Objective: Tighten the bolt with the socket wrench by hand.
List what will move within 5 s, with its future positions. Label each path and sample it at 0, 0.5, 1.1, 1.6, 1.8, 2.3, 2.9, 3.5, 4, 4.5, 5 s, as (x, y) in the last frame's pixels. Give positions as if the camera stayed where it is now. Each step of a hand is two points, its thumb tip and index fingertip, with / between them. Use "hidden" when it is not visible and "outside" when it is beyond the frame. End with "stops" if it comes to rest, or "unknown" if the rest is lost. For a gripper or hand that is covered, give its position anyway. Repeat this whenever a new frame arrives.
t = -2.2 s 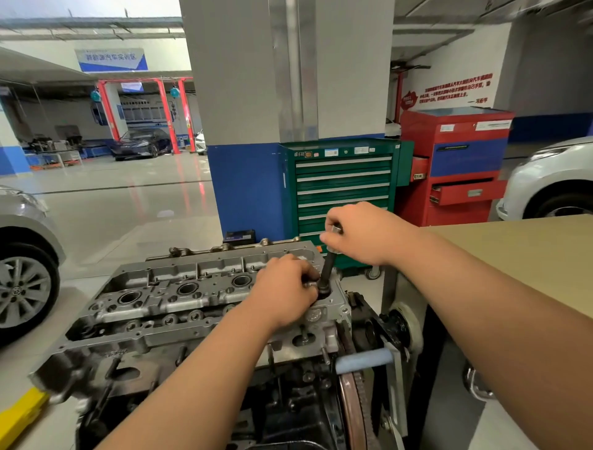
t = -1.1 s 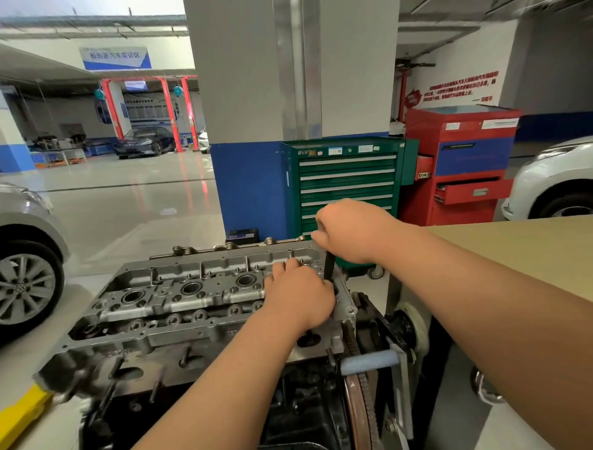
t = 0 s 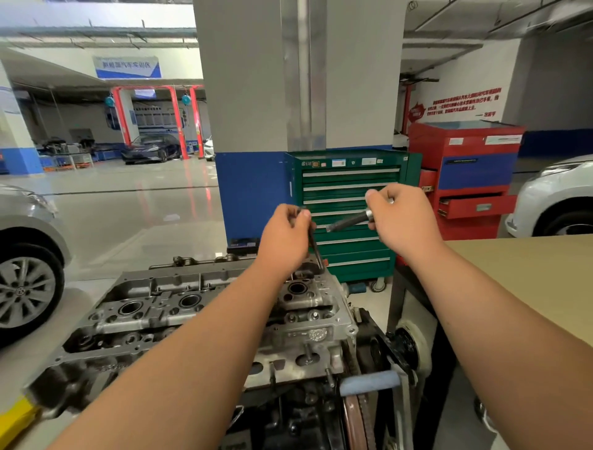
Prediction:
black and chrome long socket bit: (357, 219) (343, 232) (330, 218) (315, 252) (316, 255) (313, 255) (311, 250) (315, 250) stops
left hand: (306, 207)/(309, 214) (312, 233)/(315, 232) (320, 250)/(320, 251) (319, 265)/(312, 263) (319, 264)/(310, 270) (324, 257)/(316, 261) (325, 254)/(314, 259) (323, 254)/(311, 261) (322, 253)/(313, 263) (326, 255)/(318, 260) (327, 256)/(312, 260)
right hand: (369, 191)/(372, 213) (354, 201)/(355, 223) (338, 187)/(342, 204) (305, 230)/(316, 235) (306, 232)/(313, 236) (306, 230)/(315, 235) (296, 229)/(323, 237) (314, 233)/(319, 236) (299, 226)/(330, 227) stops

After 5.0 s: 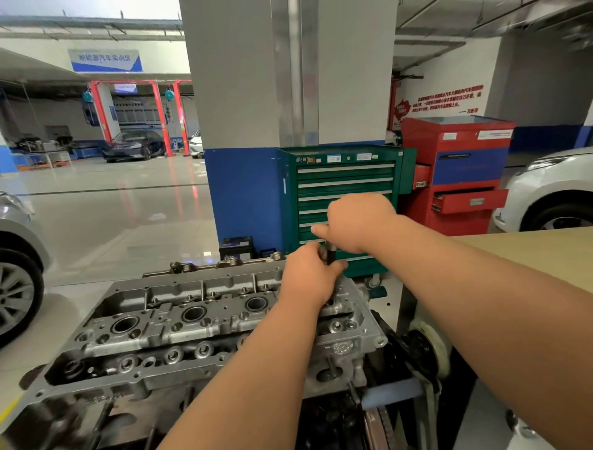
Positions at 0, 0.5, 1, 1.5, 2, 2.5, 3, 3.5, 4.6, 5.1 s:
left hand: (343, 258)/(327, 264) (338, 257)/(328, 266) (336, 255)/(329, 261) (337, 255)/(329, 267) (324, 258)/(324, 270) (341, 250)/(330, 251) (340, 250)/(344, 250) (339, 246)/(335, 258) (336, 253)/(328, 244) (334, 252)/(329, 250)
right hand: (312, 222)/(344, 228) (308, 222)/(341, 229) (298, 226)/(332, 230) (303, 218)/(315, 233) (325, 199)/(322, 225) (309, 221)/(336, 227) (312, 227)/(332, 229) (303, 229)/(339, 229) (315, 218)/(332, 229) (310, 221)/(335, 228)

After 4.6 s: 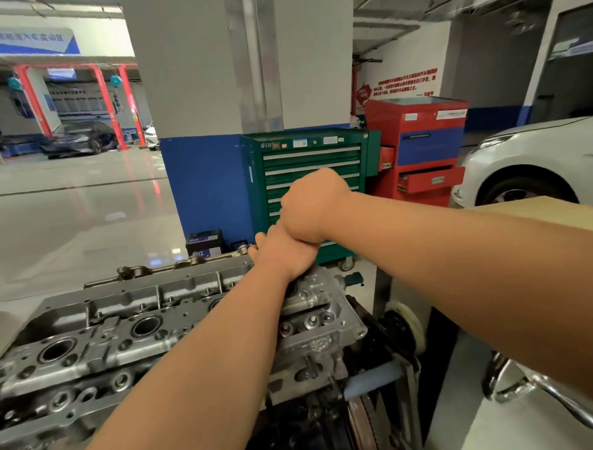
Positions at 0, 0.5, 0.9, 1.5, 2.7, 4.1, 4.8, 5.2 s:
black and chrome long socket bit: hidden hidden hidden (306, 237) (290, 230) hidden (304, 254) (304, 256)
left hand: (307, 241)/(299, 232) (305, 241)/(300, 238) (305, 246)/(303, 242) (310, 238)/(308, 247) (313, 235)/(296, 244) (312, 236)/(294, 244) (300, 275)/(267, 259) (299, 272)/(276, 265)
right hand: (282, 205)/(302, 215) (277, 208)/(305, 215) (270, 223)/(302, 216) (276, 207)/(305, 216) (271, 206)/(296, 212) (284, 206)/(307, 217) (281, 217)/(286, 215) (302, 217)/(301, 223)

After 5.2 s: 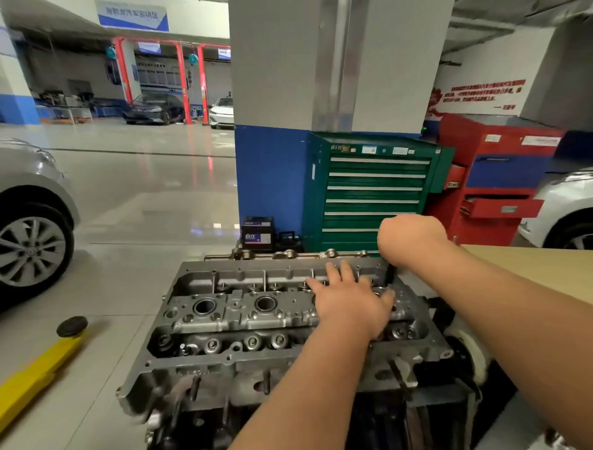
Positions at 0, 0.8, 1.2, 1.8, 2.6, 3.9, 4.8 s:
black and chrome long socket bit: (390, 272) (388, 273) (389, 270) (392, 252) (391, 254) (166, 296) (153, 297)
left hand: (387, 287)/(359, 273) (389, 290)/(351, 273) (389, 291)/(350, 273) (395, 262)/(386, 269) (392, 265)/(381, 270) (193, 310)/(190, 327) (164, 316)/(164, 322)
right hand: (396, 238)/(392, 242) (392, 241)/(389, 246) (376, 233)/(384, 241) (383, 245)/(392, 252) (378, 242)/(398, 252) (157, 296)/(152, 289) (126, 305)/(139, 302)

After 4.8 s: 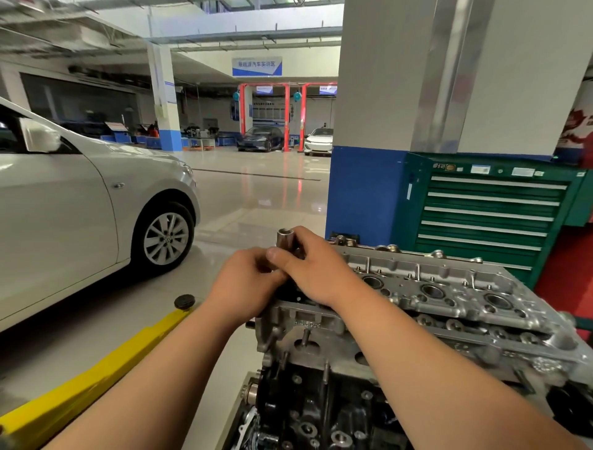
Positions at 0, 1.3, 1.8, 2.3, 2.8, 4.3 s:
left hand: (289, 268)/(291, 271) (301, 239)/(280, 235) (296, 238)/(280, 248) (288, 239)/(282, 254) (298, 238)/(287, 240) (293, 237)/(282, 248)
right hand: (267, 249)/(275, 250) (284, 269)/(277, 276) (291, 266)/(278, 265) (289, 268)/(279, 274) (289, 263)/(283, 274) (287, 266)/(273, 264)

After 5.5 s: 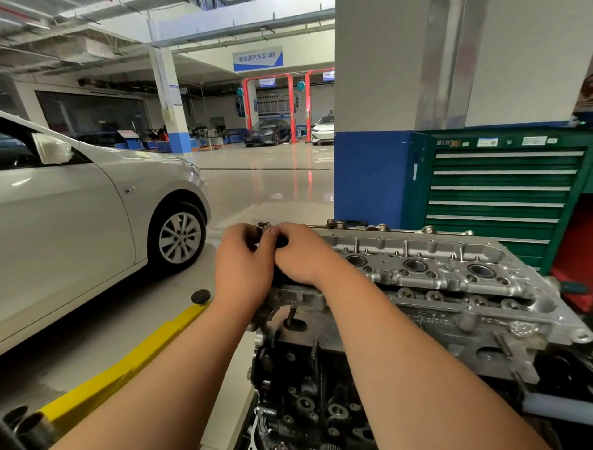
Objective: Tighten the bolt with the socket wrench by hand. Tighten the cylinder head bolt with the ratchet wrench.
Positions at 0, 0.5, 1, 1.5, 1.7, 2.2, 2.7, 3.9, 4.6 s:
black and chrome long socket bit: (263, 233) (277, 244) (267, 231) outside outside outside hidden (528, 303) (306, 216)
bunch of long steel bolts: hidden hidden hidden hidden hidden hidden hidden outside (450, 245)
left hand: (271, 224)/(266, 240) (284, 188)/(282, 220) (262, 163)/(272, 187) outside outside outside unknown
right hand: (275, 249)/(260, 245) (301, 224)/(290, 231) (297, 224)/(288, 216) outside outside unknown

